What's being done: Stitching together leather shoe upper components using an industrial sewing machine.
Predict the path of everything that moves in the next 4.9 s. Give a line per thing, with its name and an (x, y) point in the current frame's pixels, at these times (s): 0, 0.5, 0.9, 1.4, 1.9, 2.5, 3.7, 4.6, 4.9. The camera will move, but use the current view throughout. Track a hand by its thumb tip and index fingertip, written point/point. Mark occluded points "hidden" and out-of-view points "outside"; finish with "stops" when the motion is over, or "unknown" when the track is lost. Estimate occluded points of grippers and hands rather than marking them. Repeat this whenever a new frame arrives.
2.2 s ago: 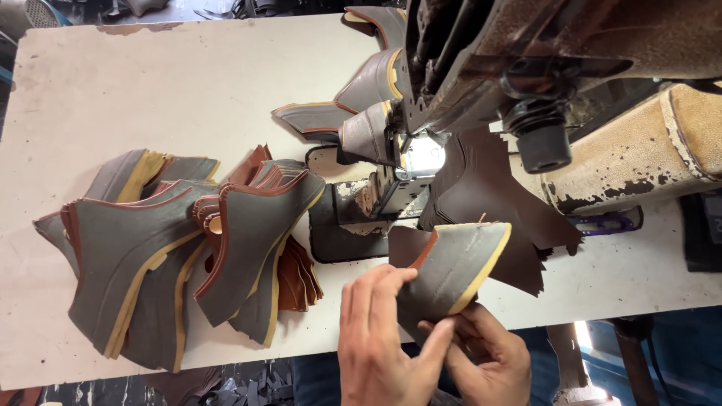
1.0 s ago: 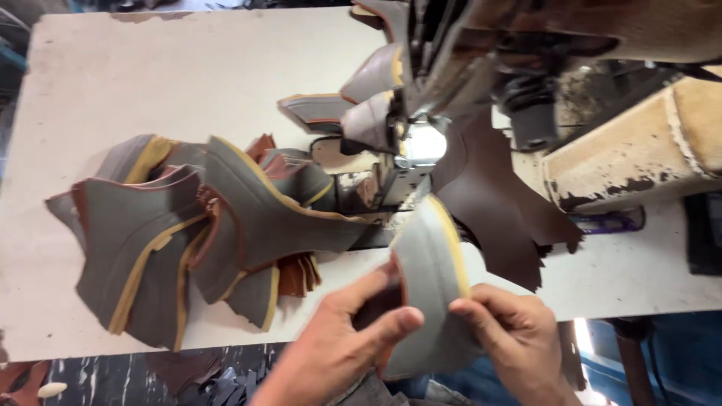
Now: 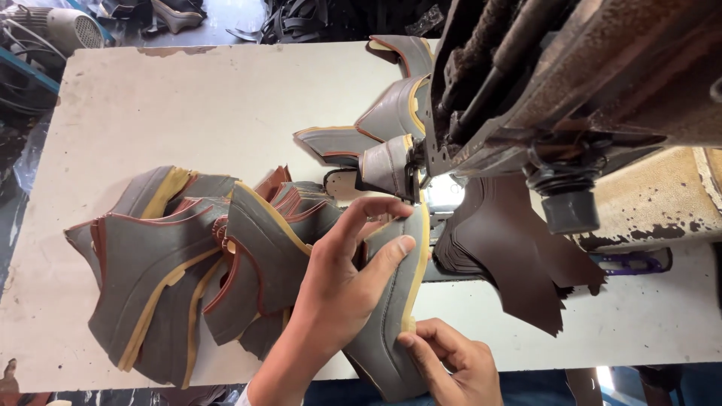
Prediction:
gray leather upper with yellow edge: (389, 304) (384, 287) (397, 215) (376, 171) (368, 140) (379, 129) stops
gray leather upper with yellow edge: (271, 248) (271, 248) (271, 248) (271, 248) (271, 248) (278, 254) (400, 321) (389, 283) (398, 218)
left hand: (406, 243)/(402, 213) (393, 211)/(390, 191) (404, 230)/(400, 184) (398, 256)/(387, 210) (399, 192)/(391, 179) (279, 269)/(241, 267) (402, 274)/(409, 235) (400, 221)/(389, 190) (400, 236)/(396, 190)
right hand: (410, 342)/(403, 340) (417, 309)/(410, 303) (452, 261)/(444, 253) (420, 270)/(406, 263) (462, 237)/(442, 233) (549, 253)/(563, 243) (437, 350)/(427, 330) (422, 304)/(415, 297) (446, 271)/(442, 266)

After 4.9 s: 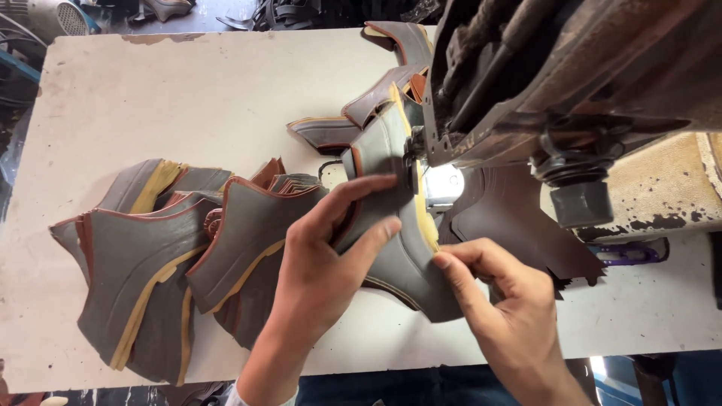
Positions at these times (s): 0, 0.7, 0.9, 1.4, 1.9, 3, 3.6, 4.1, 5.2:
gray leather upper with yellow edge: (395, 212) (378, 148) (374, 140) (386, 139) stops
gray leather upper with yellow edge: hidden hidden hidden hidden (256, 255) (210, 233) (258, 273) (380, 321) (386, 280)
dark brown lining piece: (508, 220) (508, 220) (508, 220) (508, 220) (528, 247) (487, 262) (364, 271) hidden hidden
left hand: (397, 231)/(392, 183) (397, 239)/(388, 198) (396, 213)/(388, 191) (360, 176)/(345, 140) (266, 252)/(250, 231) (195, 219)/(196, 226) (248, 288)/(251, 278) (352, 270)/(381, 251) (383, 215)/(380, 185)
right hand: (445, 266)/(440, 261) (421, 253)/(410, 251) (419, 240)/(408, 239) (499, 218)/(500, 207) (535, 230)/(543, 224) (512, 266)/(507, 256) (383, 277)/(375, 274) (432, 319)/(419, 305) (412, 312)/(408, 303)

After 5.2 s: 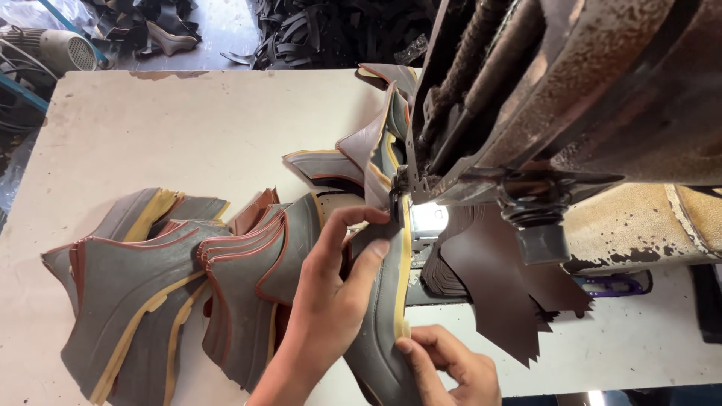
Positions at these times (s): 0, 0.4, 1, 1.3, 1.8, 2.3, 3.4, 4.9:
gray leather upper with yellow edge: (381, 310) (389, 246) (374, 192) (378, 173) (293, 158) stops
gray leather upper with yellow edge: (292, 250) (292, 250) (292, 250) (292, 250) (292, 250) (307, 279) (392, 320) (370, 190)
left hand: (380, 248)/(378, 219) (392, 268)/(383, 208) (392, 279)/(380, 226) (390, 235)/(382, 211) (350, 229)/(327, 198) (309, 275)/(279, 259) (384, 286)/(392, 236) (394, 264)/(380, 214)
right hand: (406, 343)/(403, 334) (434, 299)/(430, 289) (414, 290)/(403, 286) (412, 272)/(399, 270) (512, 276)/(535, 273) (520, 284)/(524, 265) (407, 367)/(399, 347) (418, 283)/(408, 272)

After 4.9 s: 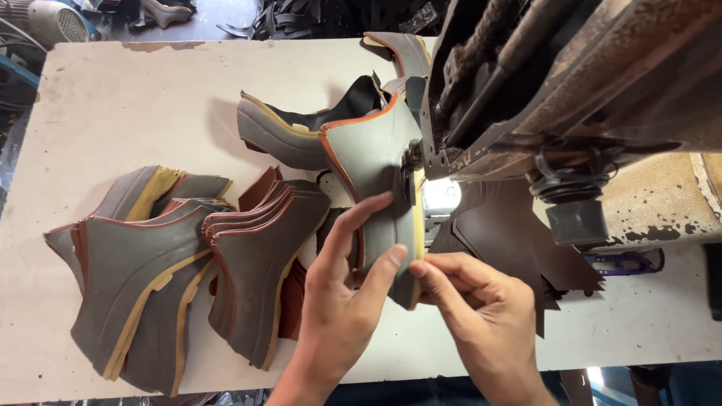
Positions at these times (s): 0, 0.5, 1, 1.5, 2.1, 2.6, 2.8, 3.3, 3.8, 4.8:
gray leather upper with yellow edge: (375, 169) (372, 135) (310, 145) stops
gray leather upper with yellow edge: (262, 271) (262, 271) (286, 228) (236, 252) (379, 321) (398, 313) (391, 307) (383, 286) (386, 208) (382, 161)
dark brown lining piece: (508, 237) (508, 237) (514, 255) (518, 266) hidden hidden hidden hidden hidden hidden
left hand: (400, 251)/(384, 196) (399, 196)/(389, 169) (302, 237)/(272, 200) (231, 243)/(217, 255) (369, 298)/(383, 275) (409, 282)/(407, 226) (407, 265)/(403, 226) (398, 225)/(389, 186) (388, 222)/(381, 174) (398, 187)/(389, 169)
right hand: (425, 269)/(414, 258) (433, 245)/(417, 239) (531, 251)/(549, 249) (558, 270)/(554, 258) (422, 326)/(412, 317) (417, 350)/(410, 330) (411, 343)/(406, 342) (417, 314)/(410, 314) (442, 268)/(437, 258) (472, 235)/(456, 227)

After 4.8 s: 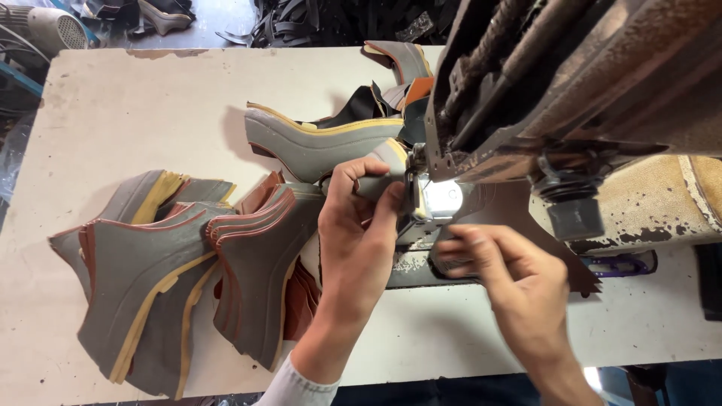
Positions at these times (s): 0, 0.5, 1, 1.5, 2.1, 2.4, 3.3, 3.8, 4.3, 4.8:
gray leather upper with yellow edge: (265, 271) (264, 258) (272, 249) (245, 264) (383, 274) (397, 296) (390, 294) (398, 231) (387, 189) (379, 131)
dark brown lining piece: (508, 214) (514, 258) (528, 255) (510, 266) (429, 287) hidden hidden hidden hidden hidden
left hand: (399, 189)/(390, 171) (276, 263)/(253, 247) (275, 259)/(250, 238) (212, 253)/(193, 259) (357, 303)/(358, 287) (380, 298)/(380, 294) (394, 230)/(395, 203) (404, 250)/(399, 194) (397, 232)/(364, 171) (401, 222)/(397, 195)
right hand: (470, 236)/(454, 229) (521, 249)/(542, 261) (559, 261)/(561, 257) (547, 272)/(545, 256) (440, 321)/(431, 312) (434, 334)/(421, 318) (413, 334)/(404, 325) (445, 278)/(438, 270) (434, 266)/(426, 260) (424, 251)/(411, 251)

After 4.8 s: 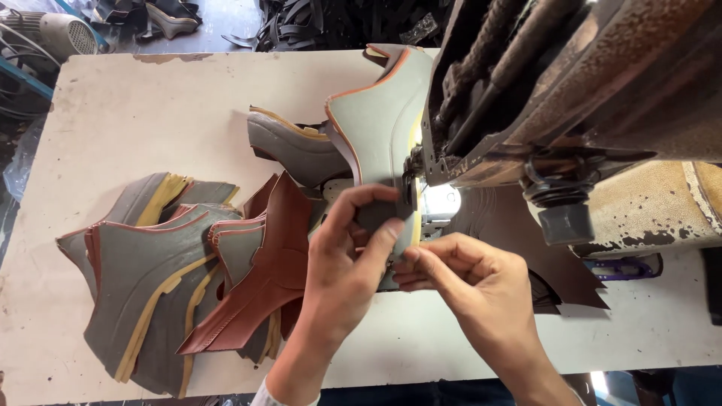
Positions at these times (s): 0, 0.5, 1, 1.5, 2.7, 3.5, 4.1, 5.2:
gray leather upper with yellow edge: (378, 135) (345, 120) stops
gray leather upper with yellow edge: hidden hidden (266, 258) (377, 280) (393, 295) (393, 215) (383, 172) (383, 164)
dark brown lining piece: (519, 231) (519, 231) (511, 252) (346, 266) hidden hidden hidden hidden
left hand: (399, 226)/(395, 199) (388, 206)/(365, 160) (242, 283)/(242, 273) (335, 329)/(335, 286) (392, 253)/(402, 225) (399, 236)/(395, 186) (407, 253)/(393, 201) (294, 230)/(274, 191)
right hand: (422, 254)/(409, 254) (524, 205)/(509, 200) (520, 247)/(545, 234) (423, 310)/(413, 302) (413, 336)/(408, 336) (441, 269)/(436, 263) (433, 264)/(420, 257) (516, 244)/(542, 229)

